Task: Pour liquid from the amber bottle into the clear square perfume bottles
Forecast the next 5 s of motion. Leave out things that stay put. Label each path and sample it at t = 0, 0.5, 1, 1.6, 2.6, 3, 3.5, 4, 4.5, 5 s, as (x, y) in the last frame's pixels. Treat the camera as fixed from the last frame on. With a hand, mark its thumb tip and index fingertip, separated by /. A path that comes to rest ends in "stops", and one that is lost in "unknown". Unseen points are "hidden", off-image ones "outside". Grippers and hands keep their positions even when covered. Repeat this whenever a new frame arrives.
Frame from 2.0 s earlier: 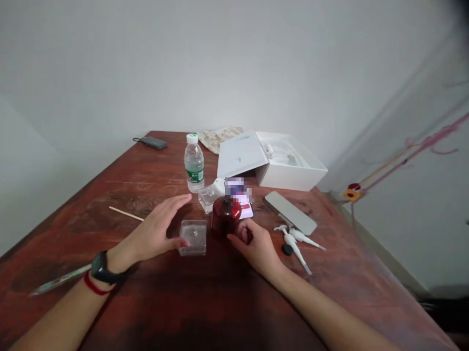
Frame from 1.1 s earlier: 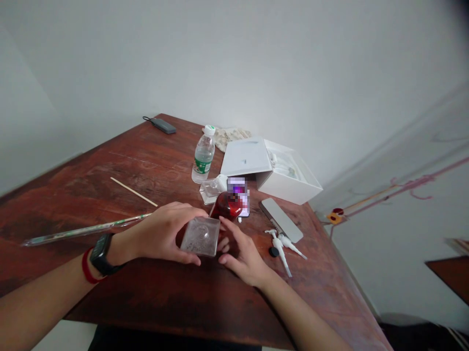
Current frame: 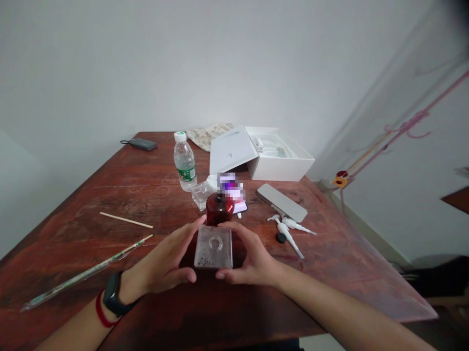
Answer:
clear square bottle: (214, 248) (218, 243) (248, 218) (268, 196) (236, 222) (238, 223) (240, 225) (241, 226) (239, 217) (235, 220)
round amber bottle: (219, 210) (219, 210) (219, 210) (222, 210) (187, 225) (190, 222) (194, 216) (196, 221) (192, 223) (191, 227)
left hand: (194, 284)/(203, 217) (199, 253)/(207, 234) (197, 229)/(200, 224) (231, 224)/(223, 193) (193, 246)/(188, 208) (192, 243)/(184, 205) (203, 229)/(196, 195) (201, 236)/(194, 202) (199, 237)/(190, 198) (203, 244)/(194, 206)
right hand: (215, 285)/(216, 229) (218, 274)/(221, 219) (248, 239)/(247, 193) (273, 206)/(272, 174) (248, 235)/(239, 203) (249, 237)/(240, 202) (251, 228)/(238, 202) (255, 223)/(236, 201) (250, 222)/(241, 196) (241, 232)/(237, 201)

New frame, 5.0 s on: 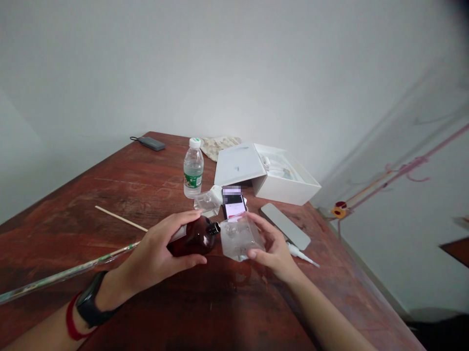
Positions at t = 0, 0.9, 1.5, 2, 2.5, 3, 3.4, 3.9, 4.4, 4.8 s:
clear square bottle: (241, 238) (241, 242) (236, 229) (238, 232) (243, 234) (245, 236) (247, 237) stops
round amber bottle: (193, 238) (196, 243) (190, 238) (193, 242) (195, 248) (196, 249) (196, 251) stops
left hand: (204, 259)/(200, 215) (206, 262)/(206, 222) (199, 250)/(200, 217) (200, 258)/(202, 221) (202, 264)/(204, 227) (204, 263)/(208, 227) (206, 265)/(210, 229) (206, 268)/(210, 229) stops
right hand: (247, 252)/(243, 217) (245, 257)/(241, 219) (235, 242)/(232, 204) (239, 247)/(231, 207) (242, 249)/(233, 209) (242, 253)/(233, 213) (244, 253)/(232, 213) (244, 258)/(234, 218) (245, 259)/(241, 226) (245, 258)/(240, 225)

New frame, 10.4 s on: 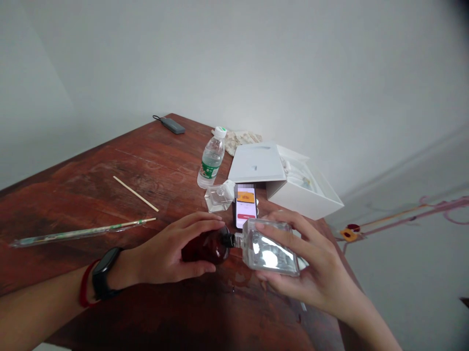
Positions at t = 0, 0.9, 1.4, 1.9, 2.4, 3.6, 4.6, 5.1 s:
clear square bottle: (270, 247) (270, 247) (270, 250) (271, 251) (271, 253) (270, 252) (260, 232) (258, 230)
left hand: (211, 269)/(226, 226) (213, 269)/(227, 227) (212, 272)/(226, 230) (213, 273)/(227, 229) (213, 271)/(228, 230) (212, 273)/(227, 229) (209, 264)/(215, 220) (208, 258)/(213, 217)
right hand: (259, 264)/(255, 228) (257, 269)/(254, 229) (258, 271)/(254, 232) (258, 273)/(255, 234) (262, 275)/(256, 237) (259, 274)/(254, 233) (251, 256)/(238, 216) (250, 253)/(235, 213)

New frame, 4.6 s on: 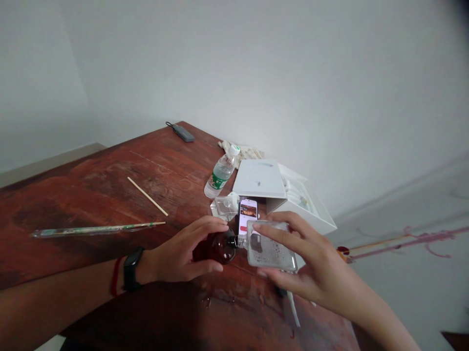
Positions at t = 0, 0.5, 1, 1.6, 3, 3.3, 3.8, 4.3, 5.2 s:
clear square bottle: (271, 246) (270, 244) (269, 243) (265, 238) (250, 228) (247, 224) (247, 224) (245, 223) (240, 223)
round amber bottle: (216, 248) (216, 246) (215, 247) (213, 243) (208, 236) stops
left hand: (221, 271)/(230, 231) (219, 266)/(228, 228) (219, 266)/(229, 229) (217, 263)/(227, 226) (210, 255)/(224, 223) stops
right hand: (261, 267)/(252, 230) (260, 264)/(250, 227) (259, 265)/(249, 226) (257, 260)/(244, 222) (243, 253)/(231, 218) (244, 247)/(226, 213) (244, 246)/(224, 215) (243, 246)/(221, 216) (241, 244)/(216, 217)

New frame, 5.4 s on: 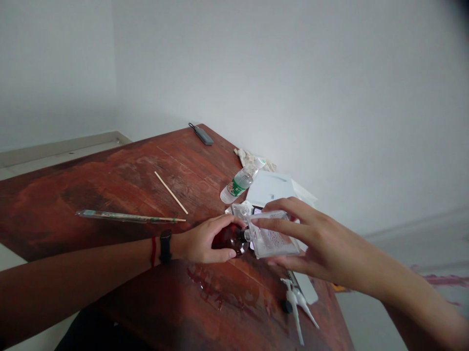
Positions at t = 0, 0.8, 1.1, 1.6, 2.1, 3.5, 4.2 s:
clear square bottle: (273, 235) (274, 234) (274, 234) (272, 233) (266, 241) (245, 254) (248, 254)
left hand: (234, 257)/(246, 230) (234, 256)/(246, 228) (235, 256)/(246, 230) (234, 255)/(246, 228) (232, 254)/(246, 229) (235, 239)/(236, 214) (236, 242)/(237, 216)
right hand: (271, 254)/(250, 225) (271, 252)/(246, 224) (270, 248)/(245, 223) (271, 251)/(250, 221) (270, 258)/(264, 214) (236, 272)/(251, 243) (237, 272)/(257, 238)

